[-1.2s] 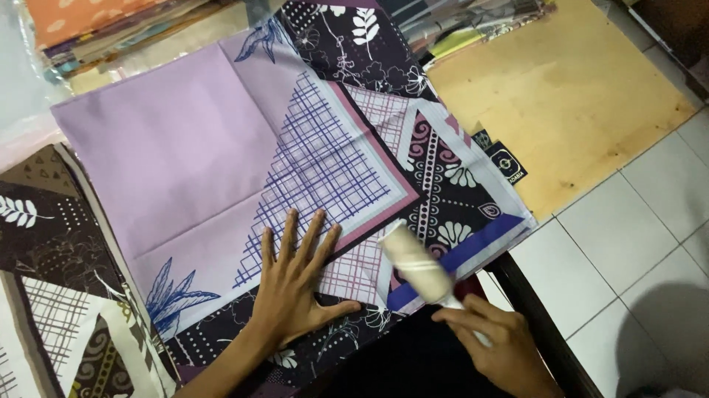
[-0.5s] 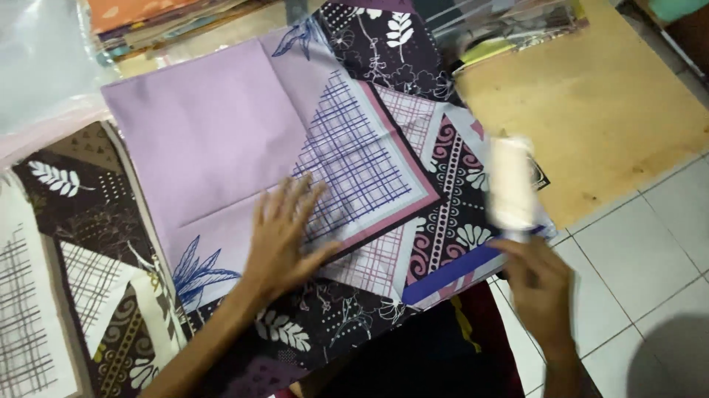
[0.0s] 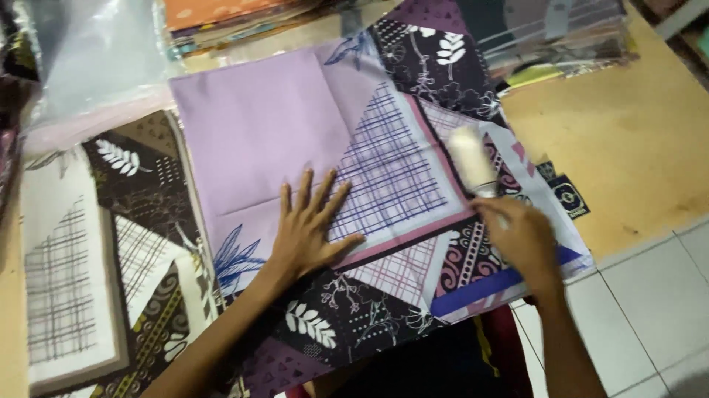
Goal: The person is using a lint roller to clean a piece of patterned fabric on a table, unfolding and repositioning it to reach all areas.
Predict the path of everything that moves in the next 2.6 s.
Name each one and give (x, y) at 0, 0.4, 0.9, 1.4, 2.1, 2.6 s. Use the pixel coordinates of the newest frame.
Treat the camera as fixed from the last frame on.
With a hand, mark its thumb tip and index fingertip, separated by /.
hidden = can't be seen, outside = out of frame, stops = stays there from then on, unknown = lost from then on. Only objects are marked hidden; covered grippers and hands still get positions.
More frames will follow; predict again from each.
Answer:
white lint roller: (477, 174) (377, 184) (285, 259) (287, 257) (296, 300) (281, 260)
left hand: (367, 242)/(352, 183) (321, 206)/(322, 163) (242, 155)/(264, 145) stops
right hand: (481, 216)/(469, 210) (420, 214)/(411, 186) (318, 260)/(326, 259) (321, 259)/(319, 249) (335, 294)/(339, 288) (320, 258)/(318, 253)

